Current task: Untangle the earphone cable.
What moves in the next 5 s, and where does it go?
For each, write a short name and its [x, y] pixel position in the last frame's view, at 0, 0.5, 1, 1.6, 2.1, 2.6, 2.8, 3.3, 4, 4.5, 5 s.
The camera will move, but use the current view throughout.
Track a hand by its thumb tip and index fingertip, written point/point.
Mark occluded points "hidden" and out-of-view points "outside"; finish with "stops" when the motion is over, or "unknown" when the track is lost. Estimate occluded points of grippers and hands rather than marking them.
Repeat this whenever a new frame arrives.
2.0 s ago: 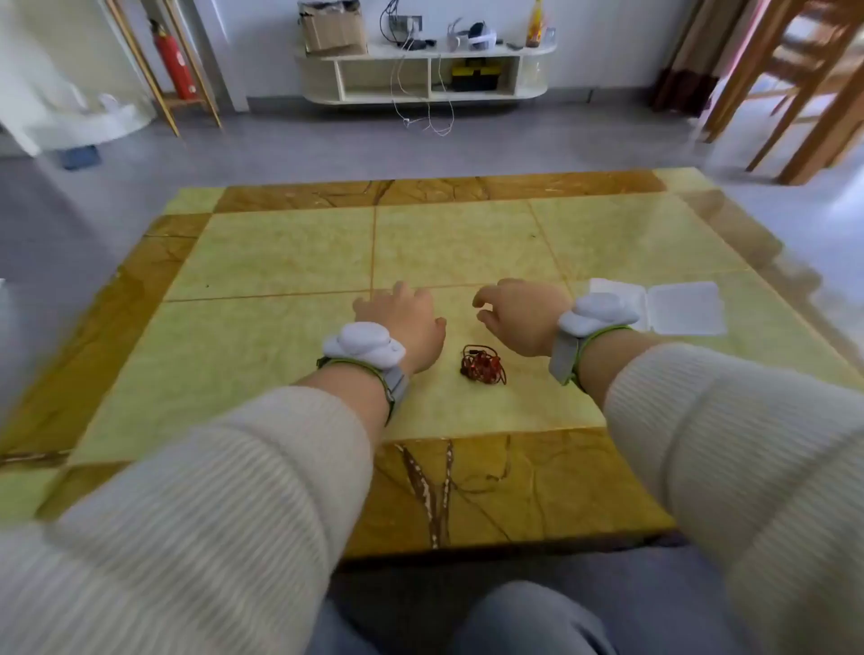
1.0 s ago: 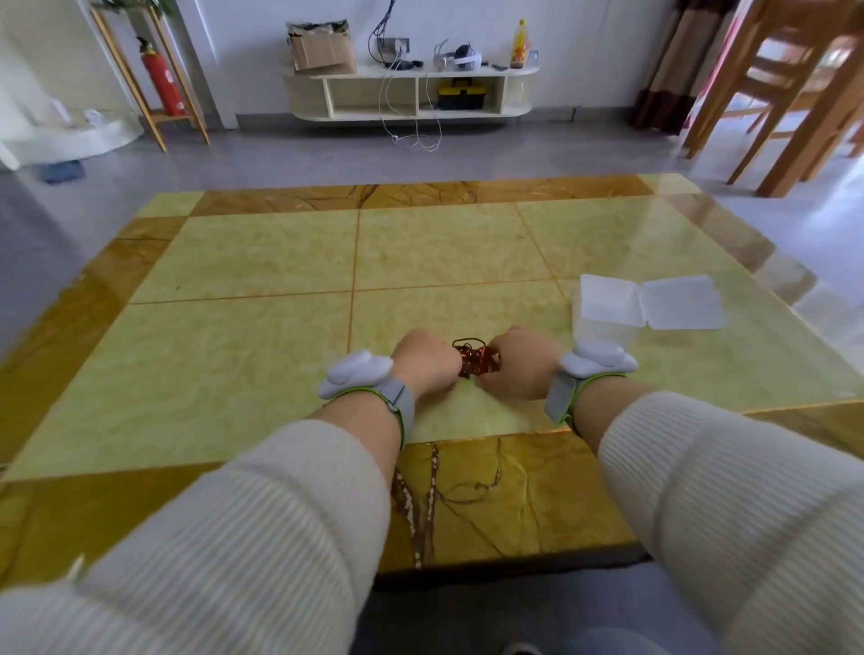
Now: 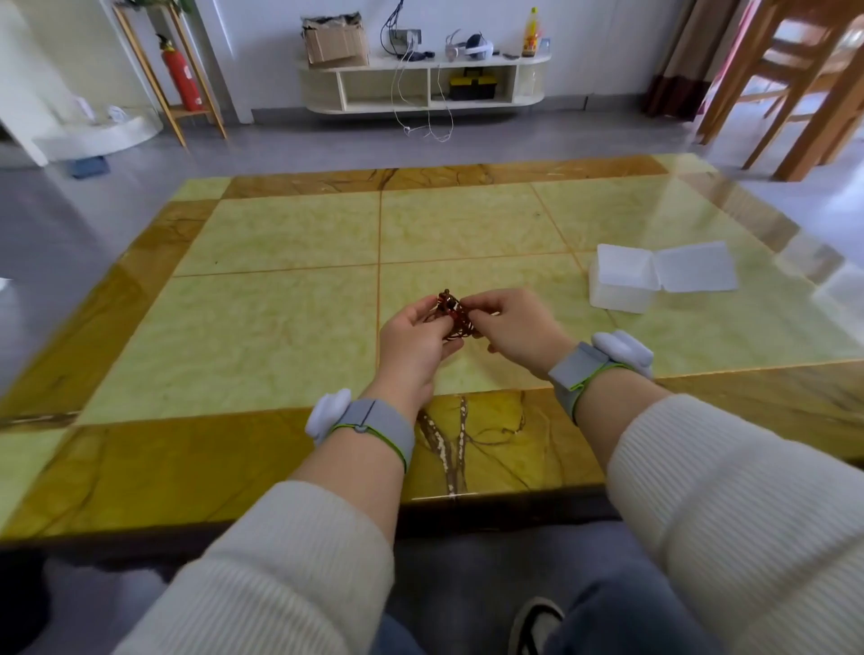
red wired earphones: [454, 316] [444, 322] [453, 322] [451, 331] [444, 332] [452, 338] [455, 342] [457, 333] [465, 337] [451, 336] [452, 334]
left hand: [449, 320]/[436, 300] [432, 316]/[430, 308] [449, 323]/[437, 288] [442, 308]/[443, 315] [432, 306]/[426, 295] [434, 309]/[443, 310] [447, 302]/[452, 312] [415, 309]/[427, 318] [455, 333]/[457, 312] [433, 320]/[425, 292] [434, 314]/[435, 297]
right hand: [477, 310]/[459, 301] [461, 309]/[448, 301] [468, 312]/[458, 307] [464, 301]/[462, 289] [449, 313]/[443, 312] [461, 302]/[455, 309] [462, 298]/[455, 305] [483, 288]/[478, 291] [484, 297]/[491, 288] [477, 310]/[486, 302] [474, 316]/[474, 303]

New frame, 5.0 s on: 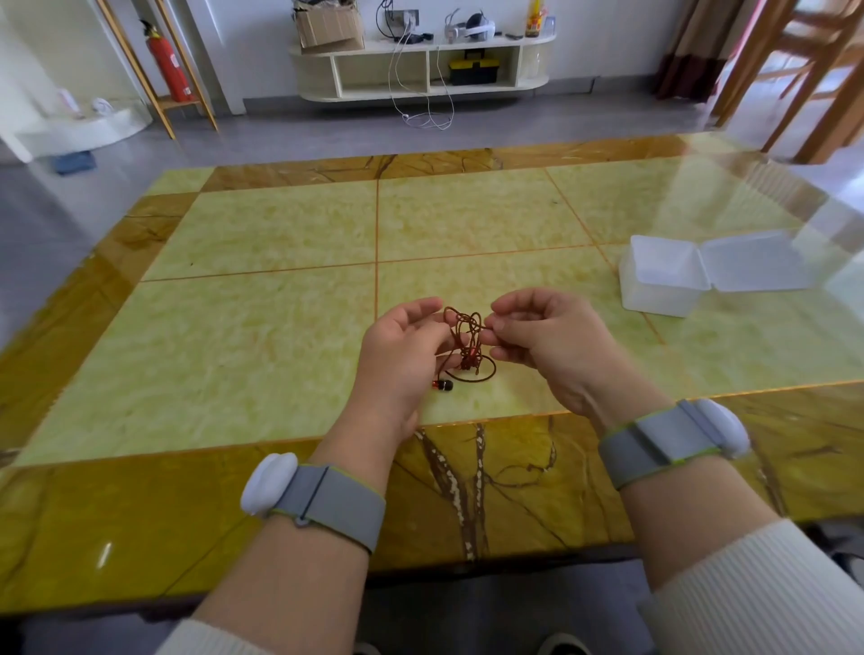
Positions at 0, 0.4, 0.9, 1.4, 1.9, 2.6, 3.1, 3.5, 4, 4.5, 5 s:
red wired earphones: [466, 347] [463, 359] [455, 358] [469, 359] [462, 365] [462, 367] [460, 366] [467, 361] [489, 350] [495, 338] [481, 336]
left hand: [444, 324]/[444, 303] [458, 325]/[452, 306] [437, 345]/[442, 308] [459, 340]/[462, 298] [441, 316]/[453, 318] [435, 374]/[463, 318] [452, 336]/[441, 306] [459, 335]/[443, 303] [470, 340]/[464, 318] [444, 348]/[464, 340] [476, 341]/[454, 293]
right hand: [492, 326]/[492, 311] [467, 327]/[472, 315] [479, 338]/[470, 306] [481, 329]/[479, 318] [503, 296]/[505, 297] [518, 298]/[512, 286] [459, 341]/[446, 333] [472, 325]/[471, 331] [490, 302]/[479, 303] [513, 278]/[525, 298] [549, 247]/[491, 281]

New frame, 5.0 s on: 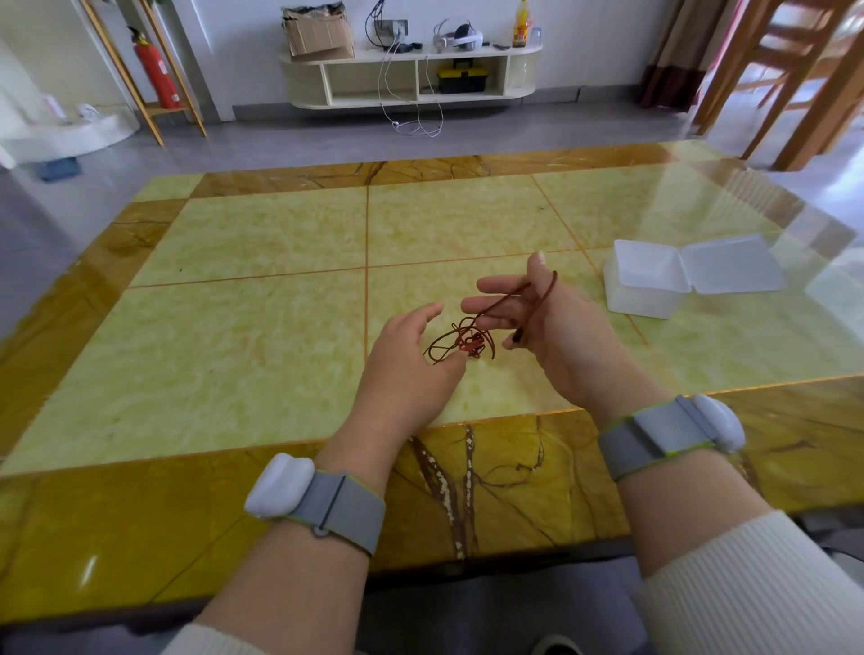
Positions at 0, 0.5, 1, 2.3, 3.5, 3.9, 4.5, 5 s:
red wired earphones: [468, 339] [467, 360] [469, 357] [457, 355] [461, 355] [462, 374] [446, 370] [468, 367]
left hand: [464, 343]/[442, 296] [458, 347]/[465, 344] [452, 354]/[469, 345] [444, 324]/[453, 338] [451, 353]/[456, 321] [467, 349]/[470, 334] [438, 329]/[445, 315] [458, 334]/[466, 326]
right hand: [533, 252]/[478, 285] [561, 262]/[515, 288] [537, 296]/[527, 275] [482, 333]/[468, 332] [489, 305]/[485, 321] [483, 311]/[471, 307] [449, 362]/[450, 340] [494, 303]/[485, 303]

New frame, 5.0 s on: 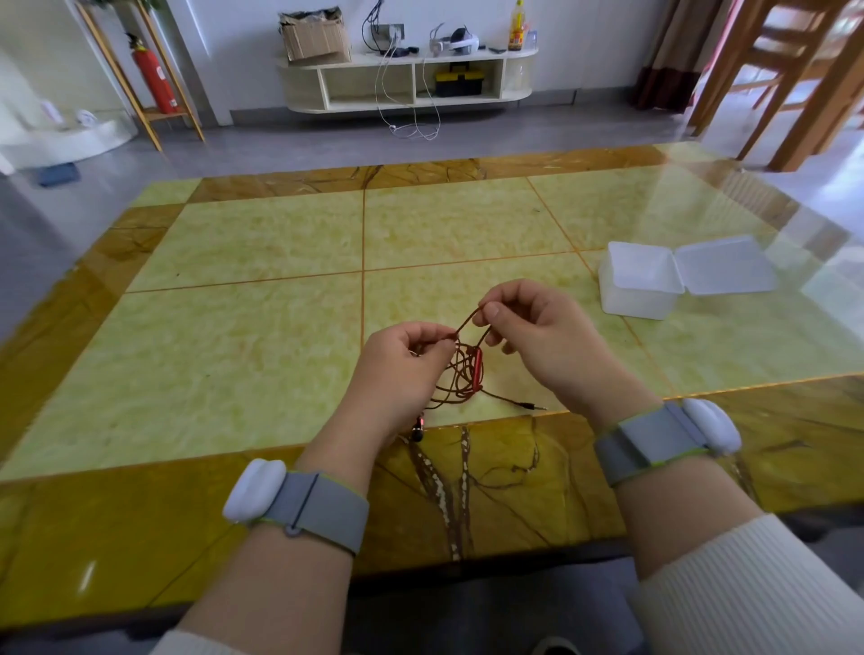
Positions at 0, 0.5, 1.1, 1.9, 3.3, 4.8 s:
red wired earphones: [463, 369] [468, 367] [453, 372] [452, 376] [434, 371] [456, 343]
left hand: [452, 336]/[460, 328] [443, 330]/[453, 327] [443, 332]/[453, 330] [444, 326]/[449, 331] [403, 325]/[389, 333] [440, 335]/[453, 334]
right hand: [488, 305]/[479, 305] [512, 279]/[500, 285] [492, 297]/[487, 264] [498, 304]/[488, 311] [459, 377]/[442, 351] [483, 324]/[474, 326]

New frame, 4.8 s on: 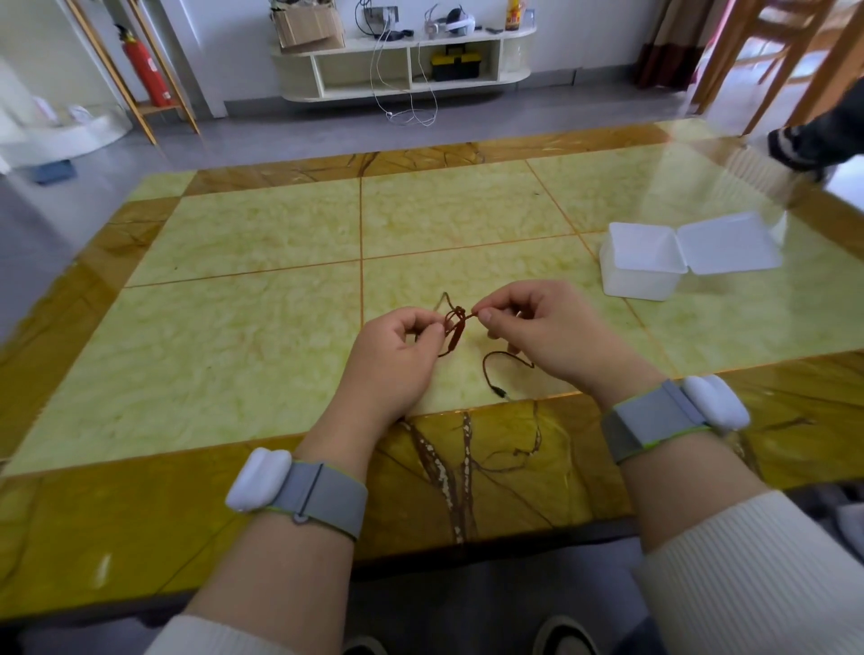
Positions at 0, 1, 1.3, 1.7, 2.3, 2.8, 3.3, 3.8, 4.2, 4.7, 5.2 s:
red wired earphones: [455, 328] [463, 349] [448, 343] [450, 345] [464, 359] [470, 371] [448, 359] [457, 355] [474, 352] [459, 352] [450, 356]
left hand: [439, 321]/[452, 319] [456, 328]/[452, 324] [412, 318]/[418, 313] [401, 301]/[413, 311] [432, 314]/[443, 315] [461, 327]/[467, 335] [339, 295]/[363, 295] [350, 321]/[340, 323] [480, 377]/[472, 364] [448, 354]/[448, 363] [431, 329]/[436, 336]
right hand: [482, 309]/[473, 310] [480, 310]/[477, 310] [492, 305]/[490, 306] [490, 308]/[485, 309] [483, 312]/[478, 313] [484, 308]/[481, 311] [505, 291]/[502, 297] [533, 289]/[523, 307] [539, 284]/[545, 267] [472, 343]/[453, 341] [463, 363]/[451, 341]

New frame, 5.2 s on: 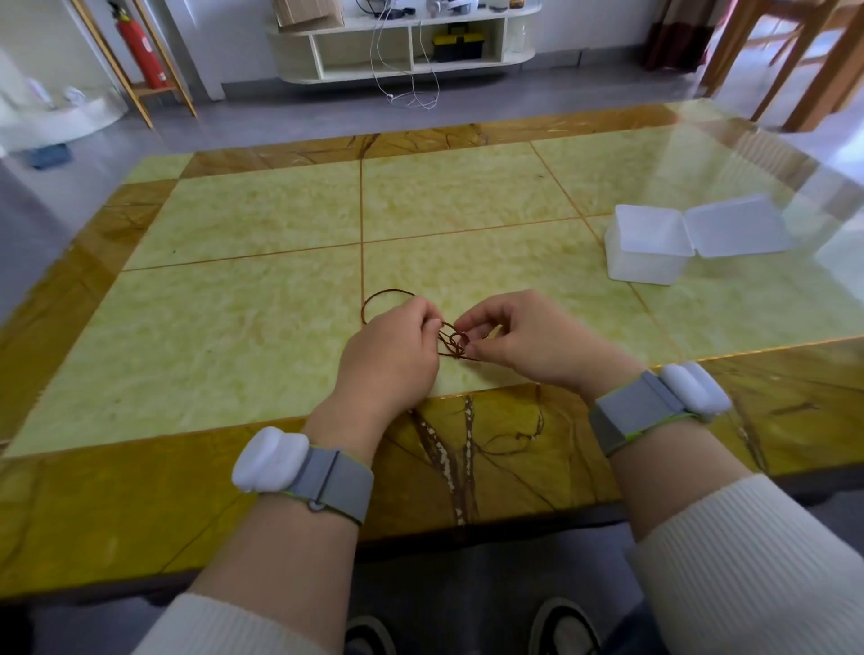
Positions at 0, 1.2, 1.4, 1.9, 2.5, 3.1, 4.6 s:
left hand: [433, 312]/[438, 319] [441, 309]/[442, 337] [442, 311]/[439, 338] [440, 310]/[444, 333] [432, 308]/[439, 330] [437, 305]/[446, 326] [428, 295]/[442, 315]
right hand: [465, 347]/[452, 324] [480, 294]/[477, 296] [467, 309]/[460, 296] [462, 312]/[458, 308] [499, 271]/[492, 275] [483, 283]/[475, 265] [486, 282]/[485, 304]

